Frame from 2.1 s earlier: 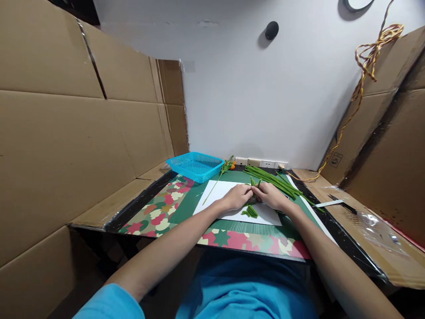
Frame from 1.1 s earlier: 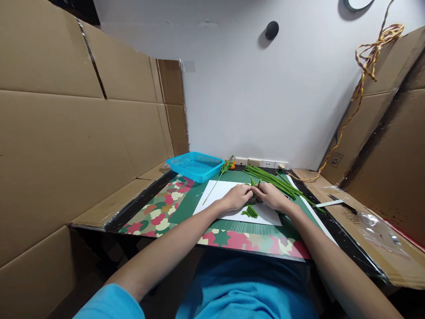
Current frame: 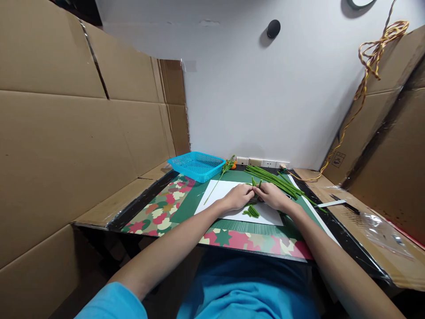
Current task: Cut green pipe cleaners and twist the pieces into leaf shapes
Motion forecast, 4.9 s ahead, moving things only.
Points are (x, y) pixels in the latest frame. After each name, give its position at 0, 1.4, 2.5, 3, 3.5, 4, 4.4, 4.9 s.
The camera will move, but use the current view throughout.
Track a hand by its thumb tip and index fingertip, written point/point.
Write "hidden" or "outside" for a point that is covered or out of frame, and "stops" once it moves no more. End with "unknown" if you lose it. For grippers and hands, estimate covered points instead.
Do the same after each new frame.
right hand: (253, 187)/(262, 199) (253, 188)/(262, 199) (253, 188)/(262, 199) (253, 188)/(262, 199) (254, 187)/(262, 197) (253, 185)/(259, 192) (254, 184)/(262, 189) (255, 181)/(264, 189)

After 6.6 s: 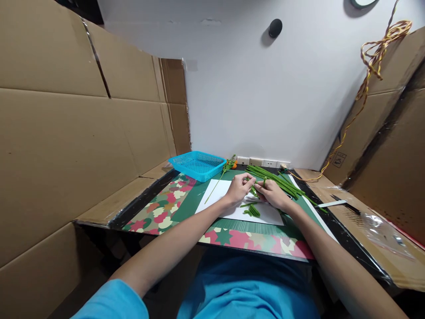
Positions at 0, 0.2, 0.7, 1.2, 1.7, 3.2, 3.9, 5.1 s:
right hand: (254, 184)/(263, 199) (253, 185)/(264, 200) (252, 189)/(264, 203) (253, 183)/(262, 198) (253, 183)/(261, 196) (255, 183)/(253, 184) (256, 183)/(251, 181) (256, 184)/(255, 189)

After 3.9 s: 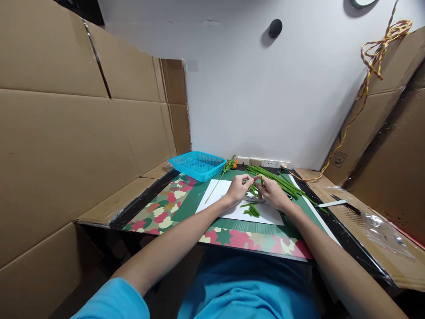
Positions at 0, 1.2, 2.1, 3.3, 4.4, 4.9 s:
right hand: (256, 183)/(252, 181) (256, 184)/(255, 188) (256, 186)/(259, 193) (256, 186)/(259, 194) stops

